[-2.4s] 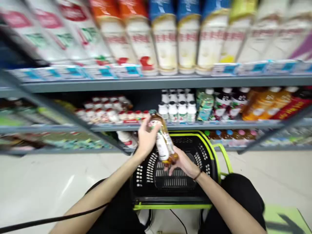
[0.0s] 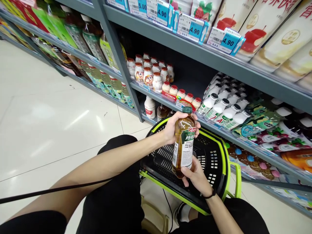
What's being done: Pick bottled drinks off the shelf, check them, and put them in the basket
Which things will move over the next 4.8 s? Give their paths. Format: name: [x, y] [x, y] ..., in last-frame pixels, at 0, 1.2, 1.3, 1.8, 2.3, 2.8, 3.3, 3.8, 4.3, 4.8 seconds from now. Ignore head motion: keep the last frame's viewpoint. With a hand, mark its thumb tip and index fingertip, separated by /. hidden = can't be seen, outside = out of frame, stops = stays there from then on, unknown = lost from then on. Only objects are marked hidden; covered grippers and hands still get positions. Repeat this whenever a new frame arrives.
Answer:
left hand: [188, 114]/[196, 120] [192, 115]/[200, 115] [192, 114]/[200, 115] [192, 114]/[200, 115] [192, 114]/[200, 116] stops

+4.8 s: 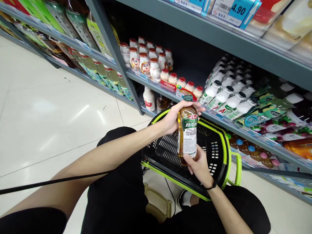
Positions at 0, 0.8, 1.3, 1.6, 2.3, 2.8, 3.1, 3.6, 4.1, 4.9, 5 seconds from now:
amber kvass bottle with green cap: [188, 133] [189, 133] [188, 132] [188, 133] [197, 134] [195, 123] [199, 129] [198, 128] [199, 129] [196, 129] [193, 129]
left hand: [193, 102]/[201, 106] [192, 100]/[200, 105] [192, 101]/[200, 107] [192, 101]/[200, 107] [195, 101]/[203, 107] [193, 94]/[199, 99] [191, 95]/[208, 98] [186, 92]/[206, 97] [186, 94]/[206, 96] [184, 93]/[203, 97] [183, 93]/[202, 96]
right hand: [181, 154]/[183, 147] [187, 153]/[186, 152] [182, 154]/[184, 148] [182, 154]/[185, 147] [211, 150]/[184, 152] [206, 144]/[193, 140] [214, 143]/[189, 147] [211, 143]/[188, 153] [211, 145]/[184, 154] [210, 143]/[182, 151] [210, 143]/[183, 151]

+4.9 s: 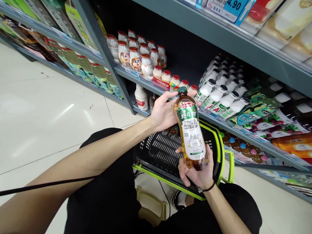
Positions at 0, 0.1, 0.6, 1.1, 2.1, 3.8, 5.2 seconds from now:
amber kvass bottle with green cap: [191, 129] [188, 129] [187, 127] [194, 128] [184, 131] hidden [180, 137]
left hand: [178, 91]/[197, 95] [177, 91]/[196, 95] [177, 90]/[196, 96] [187, 102]/[201, 99] [194, 114]/[195, 106] [185, 142]/[187, 137] [150, 33]/[155, 32]
right hand: [205, 143]/[176, 152] [205, 143]/[177, 152] [203, 145]/[177, 152] [207, 143]/[189, 161] [194, 144]/[184, 151] [199, 151]/[198, 151] unknown

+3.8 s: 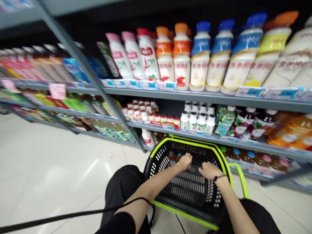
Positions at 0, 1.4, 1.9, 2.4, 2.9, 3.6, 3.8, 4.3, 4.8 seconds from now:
white AD milk bottle with pink cap: [120, 57] [120, 57] [120, 57] [120, 58] [141, 90] [177, 145] [176, 149] [174, 154] [176, 155]
left hand: [190, 165]/[191, 159] [136, 108]/[138, 105] [126, 79]/[118, 68] [133, 70]/[120, 63] unknown

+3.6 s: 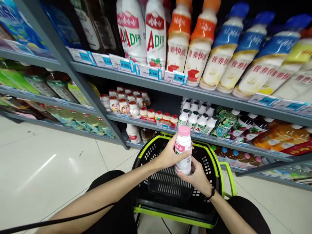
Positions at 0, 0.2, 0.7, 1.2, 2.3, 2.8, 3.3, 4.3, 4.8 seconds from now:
white AD milk bottle with pink cap: [183, 151] [181, 156] [180, 161] stops
left hand: [192, 153]/[189, 141] [190, 156]/[188, 142] [188, 159]/[187, 146] [189, 162]/[189, 149] [189, 161]/[189, 150] [187, 158]/[188, 149] stops
right hand: [177, 172]/[180, 159] [176, 179]/[180, 165] [172, 183]/[174, 171] [172, 186]/[174, 177] stops

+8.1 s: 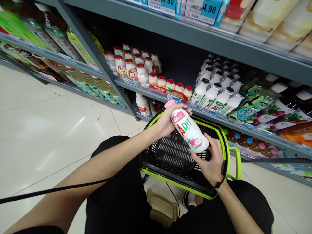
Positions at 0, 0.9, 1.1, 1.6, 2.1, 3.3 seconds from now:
left hand: [184, 105]/[186, 108] [179, 103]/[185, 106] [177, 101]/[184, 107] [176, 100]/[190, 103] [174, 98]/[191, 99] [174, 97]/[192, 103]
right hand: [193, 149]/[204, 134] [190, 153]/[194, 138] [188, 153]/[196, 136] [192, 152]/[199, 137] [207, 141]/[184, 155] [197, 147]/[213, 136]

